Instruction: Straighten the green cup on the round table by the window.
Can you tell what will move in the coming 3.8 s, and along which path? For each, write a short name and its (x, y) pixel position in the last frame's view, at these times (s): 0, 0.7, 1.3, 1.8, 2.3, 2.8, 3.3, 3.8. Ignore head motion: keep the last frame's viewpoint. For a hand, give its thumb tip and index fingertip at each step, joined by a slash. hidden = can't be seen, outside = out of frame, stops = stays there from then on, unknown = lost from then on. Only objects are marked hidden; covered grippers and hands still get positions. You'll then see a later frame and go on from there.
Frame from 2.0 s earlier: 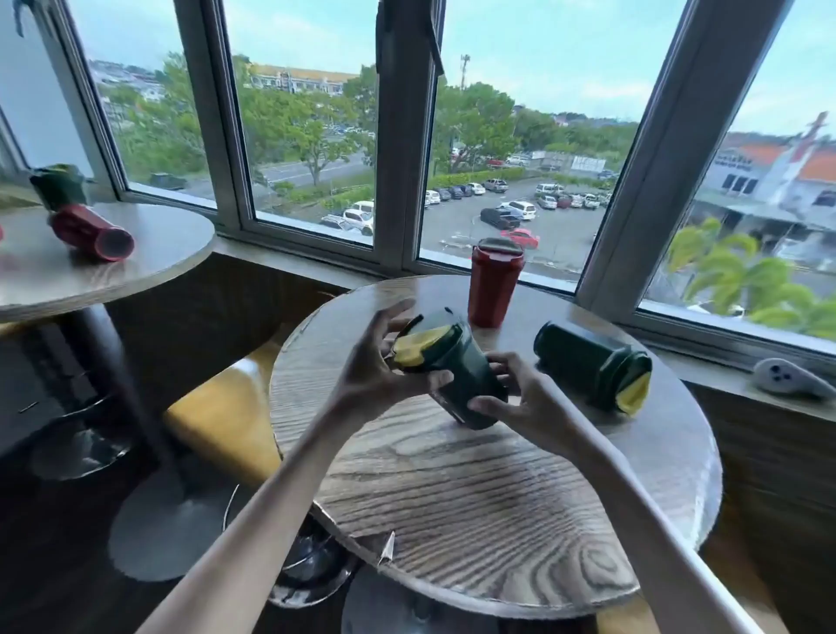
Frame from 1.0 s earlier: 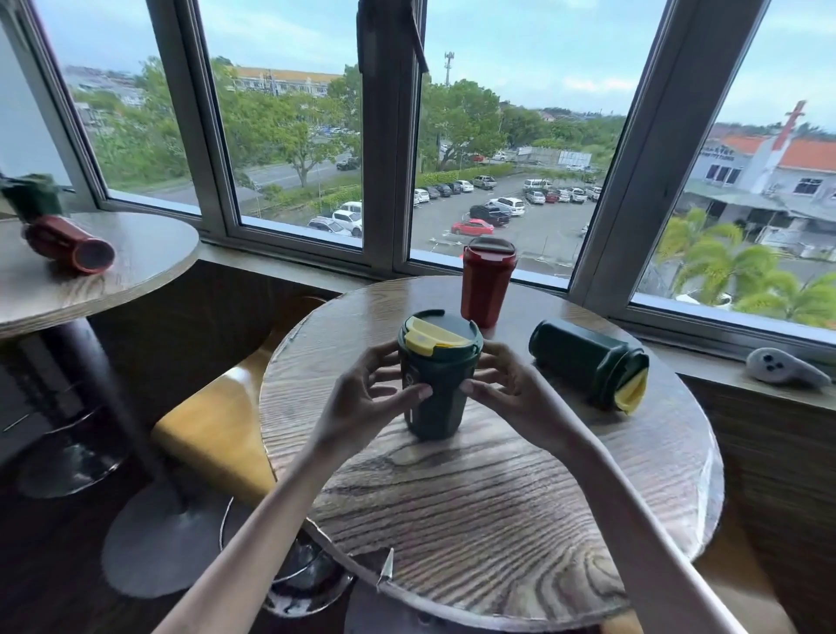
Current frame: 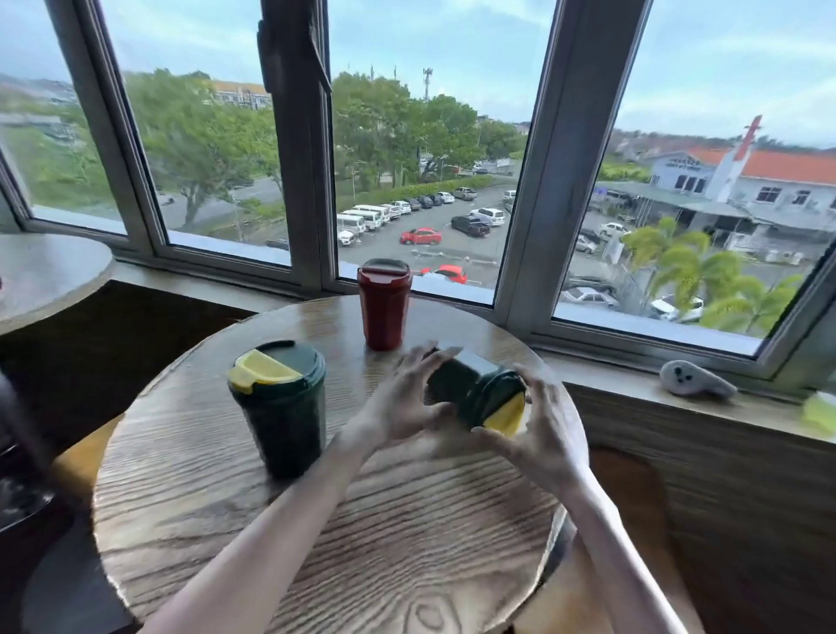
green cup with yellow lid flap: (282, 408) (282, 408) (282, 408) (282, 408) (287, 405) (320, 371) (319, 374) (327, 372)
green cup with yellow lid flap: (475, 391) (493, 347) (482, 361) (483, 360) (484, 361) (407, 354) (403, 360) (401, 362)
left hand: (458, 405)/(458, 346) (482, 373)/(467, 337) (483, 379)/(457, 361) (396, 433)/(379, 438) (335, 423)/(265, 398) (352, 394)/(300, 365) (344, 400)/(293, 366) (349, 403)/(301, 366)
right hand: (470, 434)/(510, 364) (505, 360)/(533, 312) (495, 377)/(503, 345) (469, 398)/(494, 362) (473, 395)/(491, 370) (392, 390)/(417, 358) (389, 401)/(417, 357) (384, 406)/(416, 357)

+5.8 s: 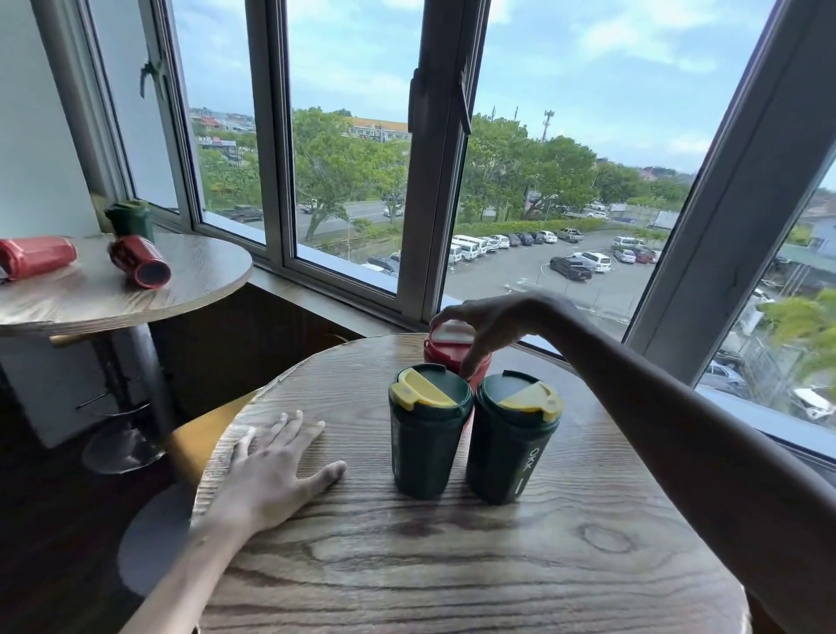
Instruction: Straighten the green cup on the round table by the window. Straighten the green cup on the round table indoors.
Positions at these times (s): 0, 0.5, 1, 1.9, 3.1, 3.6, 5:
green cup with yellow lid flap: (427, 430) (427, 430) (427, 430) (430, 428) (461, 574) hidden hidden
green cup with yellow lid flap: (509, 437) (509, 437) (509, 437) (509, 433) (571, 589) hidden hidden
left hand: (343, 466)/(323, 414) (343, 462)/(321, 412) (349, 467)/(329, 426) (431, 491)/(396, 427) unknown

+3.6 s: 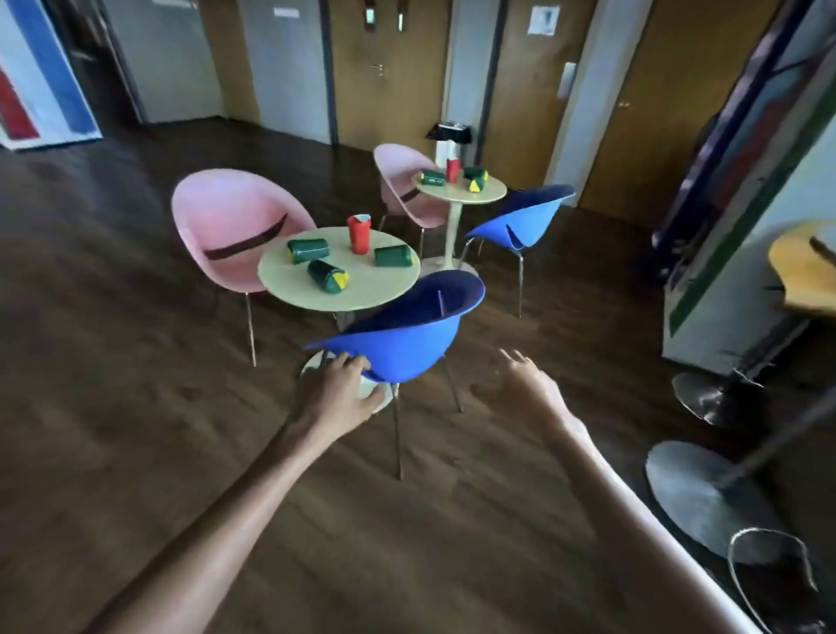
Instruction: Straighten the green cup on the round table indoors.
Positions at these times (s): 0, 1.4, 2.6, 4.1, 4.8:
green cup with yellow lid flap: (328, 276) (328, 276) (323, 262) (318, 252) (318, 252)
left hand: (382, 388)/(361, 383) (320, 281)/(309, 273) (316, 257)/(309, 250) (373, 242)/(373, 236) (379, 257)/(383, 246)
right hand: (472, 385)/(484, 353) (346, 273)/(350, 266) (328, 253)/(329, 251) (399, 245)/(404, 242) (406, 254)/(401, 239)

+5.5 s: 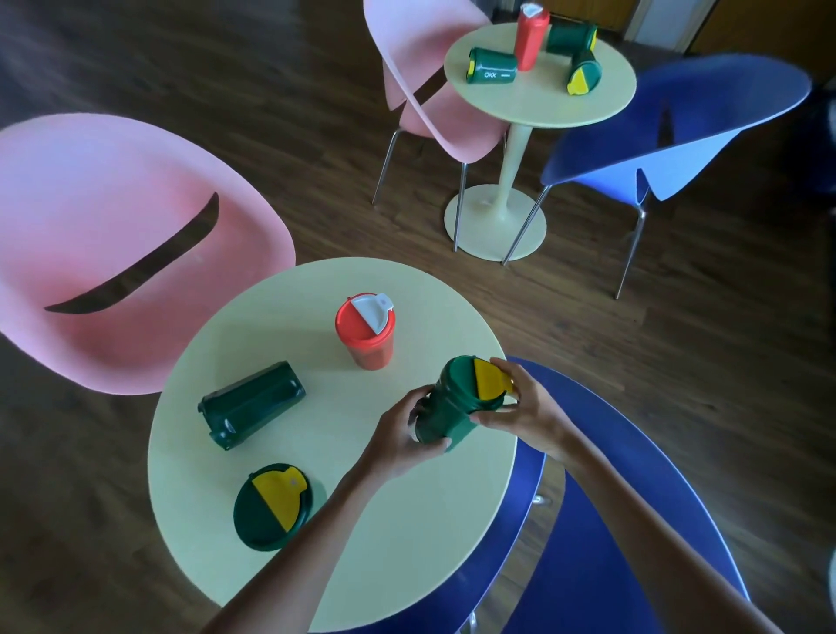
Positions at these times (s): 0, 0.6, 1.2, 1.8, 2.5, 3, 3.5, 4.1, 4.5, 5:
green cup with yellow lid flap: (274, 506) (274, 506) (274, 506) (274, 506) (274, 506) (274, 506) (274, 506) (281, 503) (286, 496) (293, 455)
green cup with yellow lid flap: (460, 397) (460, 410) (448, 411) (448, 411) (448, 411) (448, 411) (448, 411) (450, 417) (452, 418) (367, 432)
green cup with yellow lid flap: (251, 404) (251, 404) (251, 404) (246, 402) (205, 367) (236, 379) (238, 381) (245, 391) stops
left hand: (448, 441)/(438, 393) (455, 445)/(438, 386) (344, 389)/(334, 361) (231, 433)/(217, 391) (197, 396)/(186, 332) (225, 413)/(218, 354) (227, 414)/(222, 373) (290, 546)/(287, 456) (291, 543)/(275, 454) (308, 493)/(275, 426)
right hand: (471, 423)/(486, 363) (465, 450)/(476, 376) (399, 377)/(401, 345) (277, 408)/(257, 364) (222, 389)/(227, 331) (259, 411)/(254, 350) (275, 407)/(278, 351) (445, 444)/(463, 366) (454, 453)/(454, 375) (366, 471)/(368, 386)

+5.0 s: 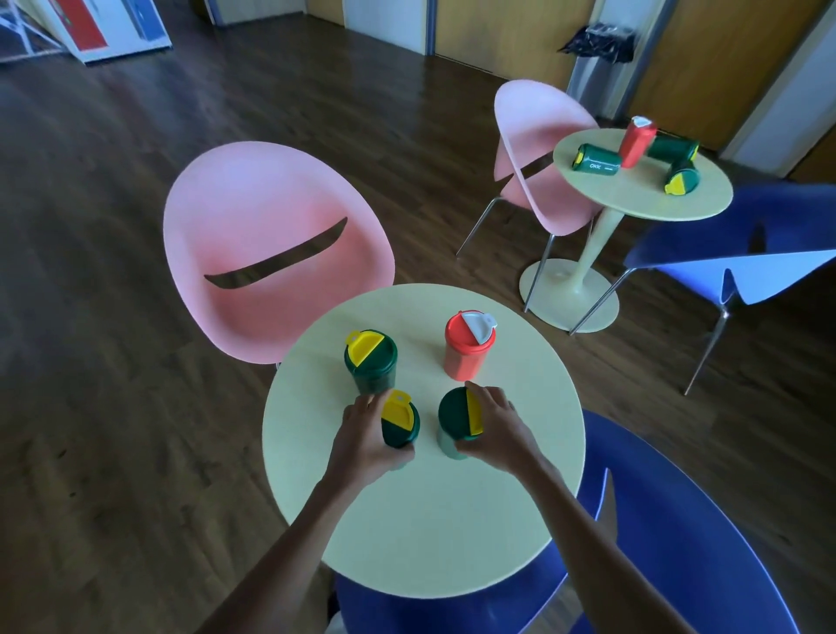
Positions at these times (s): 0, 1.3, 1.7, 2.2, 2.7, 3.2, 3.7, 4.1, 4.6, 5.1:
green cup with yellow lid flap: (371, 359) (371, 359) (371, 359) (371, 359) (371, 359) (376, 351) (376, 353) (414, 352) stops
red cup with grey lid flap: (469, 344) (469, 344) (469, 344) (469, 344) (469, 344) (464, 341) (460, 363) stops
left hand: (412, 448)/(393, 390) (399, 450)/(381, 383) (409, 455)/(379, 387) (424, 452)/(384, 396) (432, 443)/(385, 390) (397, 369)/(362, 329) (395, 369)/(363, 327) (433, 373)/(404, 330) (433, 383)/(409, 336) (427, 368)/(400, 330)
right hand: (458, 448)/(470, 380) (460, 445)/(469, 376) (447, 443)/(477, 380) (450, 442)/(484, 385) (451, 431)/(486, 388) (447, 349)/(485, 305) (449, 382)/(464, 331) (449, 375)/(469, 330) (450, 381)/(468, 336) (460, 365)/(494, 329)

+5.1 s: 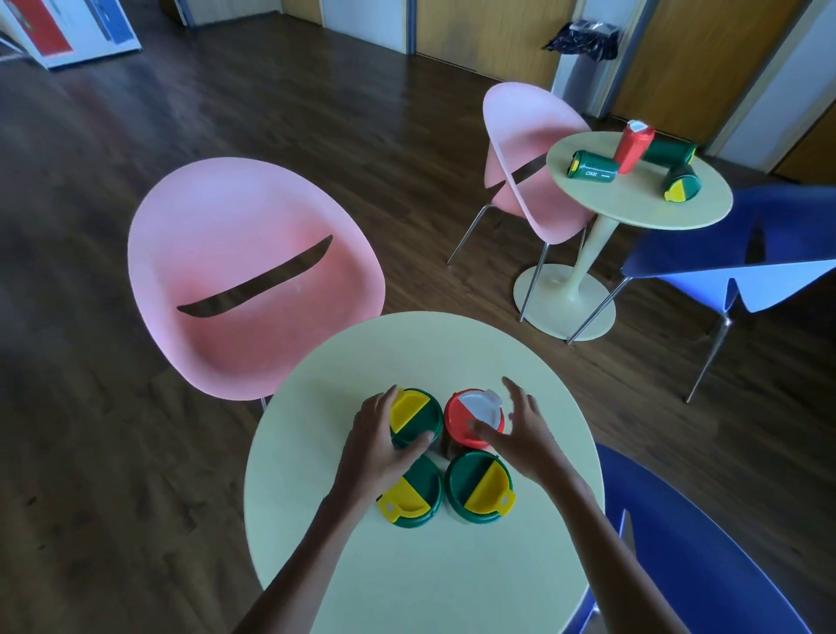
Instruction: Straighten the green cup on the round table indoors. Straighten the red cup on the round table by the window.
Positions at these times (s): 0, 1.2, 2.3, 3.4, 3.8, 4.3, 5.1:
green cup with yellow lid flap: (410, 492) (408, 489) (397, 575) hidden hidden hidden hidden
green cup with yellow lid flap: (478, 486) (479, 489) (478, 560) hidden hidden hidden hidden
left hand: (431, 434)/(396, 384) (416, 530)/(392, 458) outside/(587, 613) unknown
right hand: (468, 425)/(503, 377) (466, 526)/(495, 459) outside unknown

